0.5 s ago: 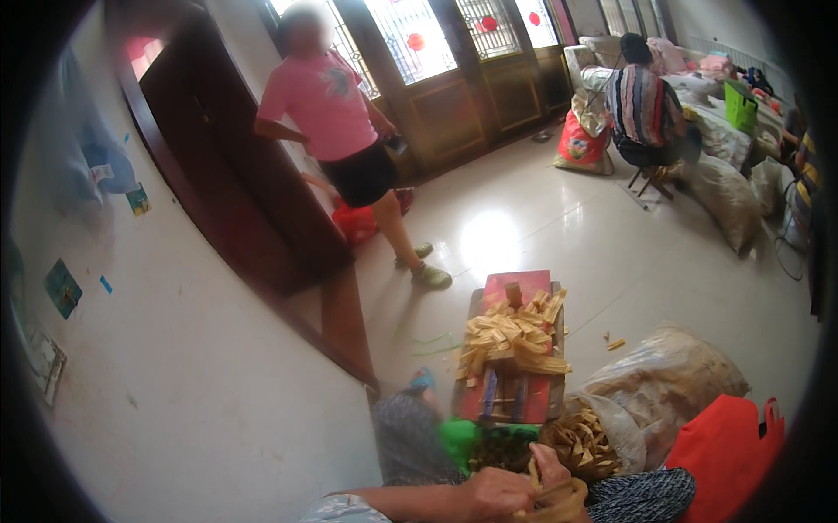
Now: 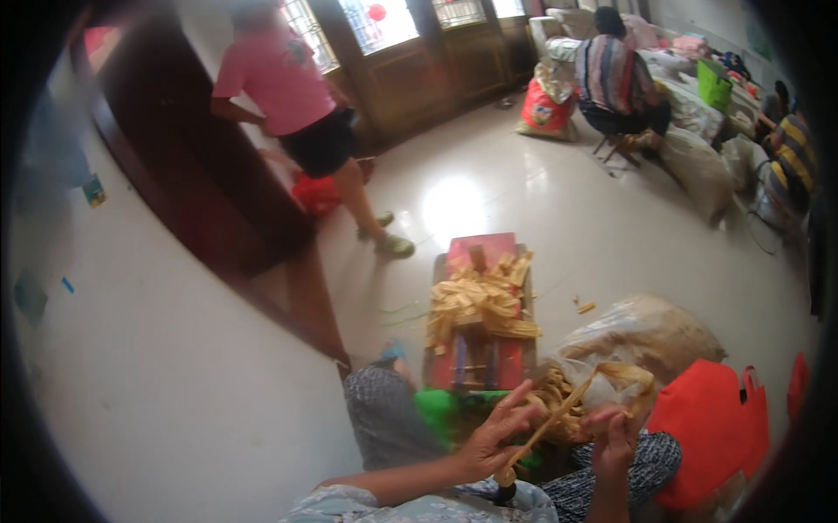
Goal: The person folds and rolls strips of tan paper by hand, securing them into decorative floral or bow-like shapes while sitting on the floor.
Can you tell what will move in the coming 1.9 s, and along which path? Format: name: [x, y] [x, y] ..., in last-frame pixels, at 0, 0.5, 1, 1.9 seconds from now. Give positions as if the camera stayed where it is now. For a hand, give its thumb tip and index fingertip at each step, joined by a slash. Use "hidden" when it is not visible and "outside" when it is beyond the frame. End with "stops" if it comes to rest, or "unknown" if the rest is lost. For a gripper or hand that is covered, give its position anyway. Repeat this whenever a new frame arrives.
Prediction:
long tan paper strip: [579, 392] [607, 429] [563, 424] [524, 443]
left hand: [531, 448]/[541, 411] [507, 449]/[510, 443] [464, 431]/[469, 427] [481, 454]/[486, 464]
right hand: [619, 414]/[592, 424] [698, 387]/[677, 403] [633, 390]/[635, 390] [550, 422]/[546, 409]

